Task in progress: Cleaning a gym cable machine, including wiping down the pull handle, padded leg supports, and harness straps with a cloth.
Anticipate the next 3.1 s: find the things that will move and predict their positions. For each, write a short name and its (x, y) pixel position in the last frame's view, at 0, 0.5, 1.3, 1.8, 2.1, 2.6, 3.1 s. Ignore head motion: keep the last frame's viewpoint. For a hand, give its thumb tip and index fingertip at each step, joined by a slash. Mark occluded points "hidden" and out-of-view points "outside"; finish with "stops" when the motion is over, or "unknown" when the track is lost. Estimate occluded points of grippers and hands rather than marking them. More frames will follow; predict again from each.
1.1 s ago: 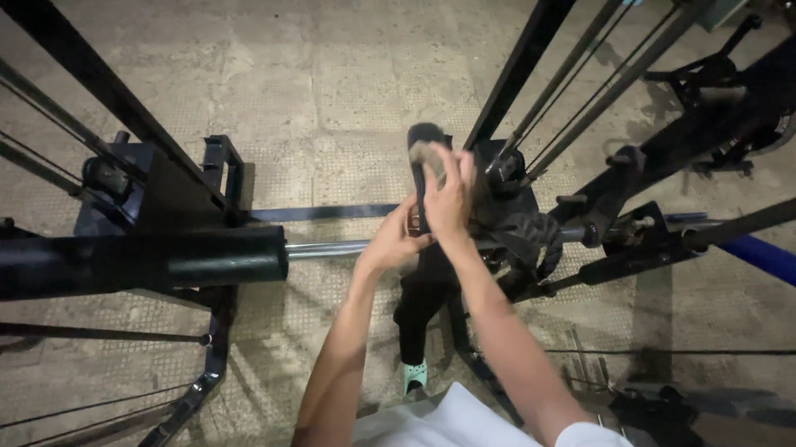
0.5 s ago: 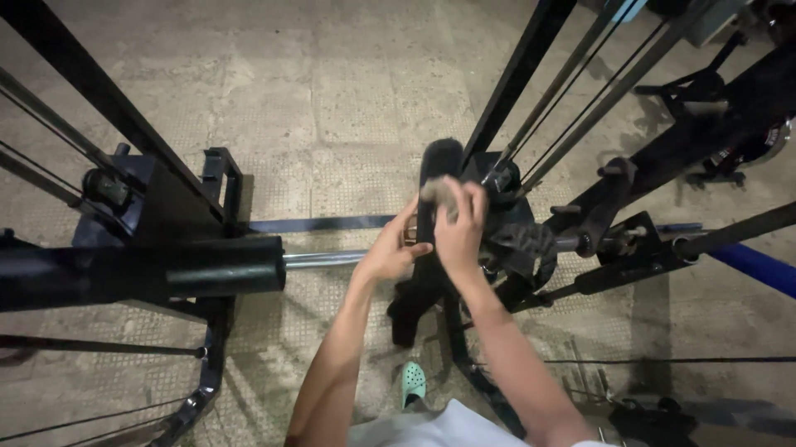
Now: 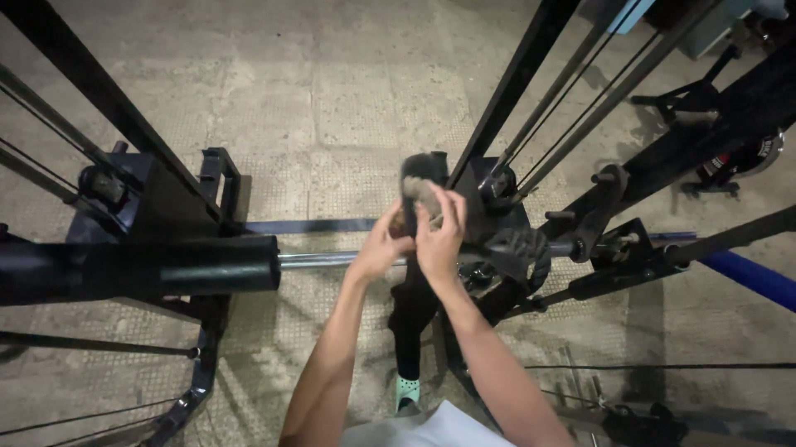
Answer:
black padded belt harness: (417, 263) (406, 254) (401, 272) (401, 239) (398, 253) (441, 292) (410, 299)
beige cleaning cloth: (420, 196) (426, 231) (420, 195) (412, 291) (420, 290) (432, 325) (430, 330)
left hand: (415, 243)/(409, 198) (407, 205)/(411, 216) (399, 201)/(402, 202) (384, 190)/(393, 210) (387, 219)/(406, 226) (335, 299)/(342, 274) (361, 377)/(356, 314)
right hand: (420, 203)/(432, 185) (420, 236)/(438, 223) (426, 213)/(430, 186) (424, 306)/(416, 283) (418, 297)/(423, 276) (453, 279)/(430, 267) (444, 275)/(434, 260)

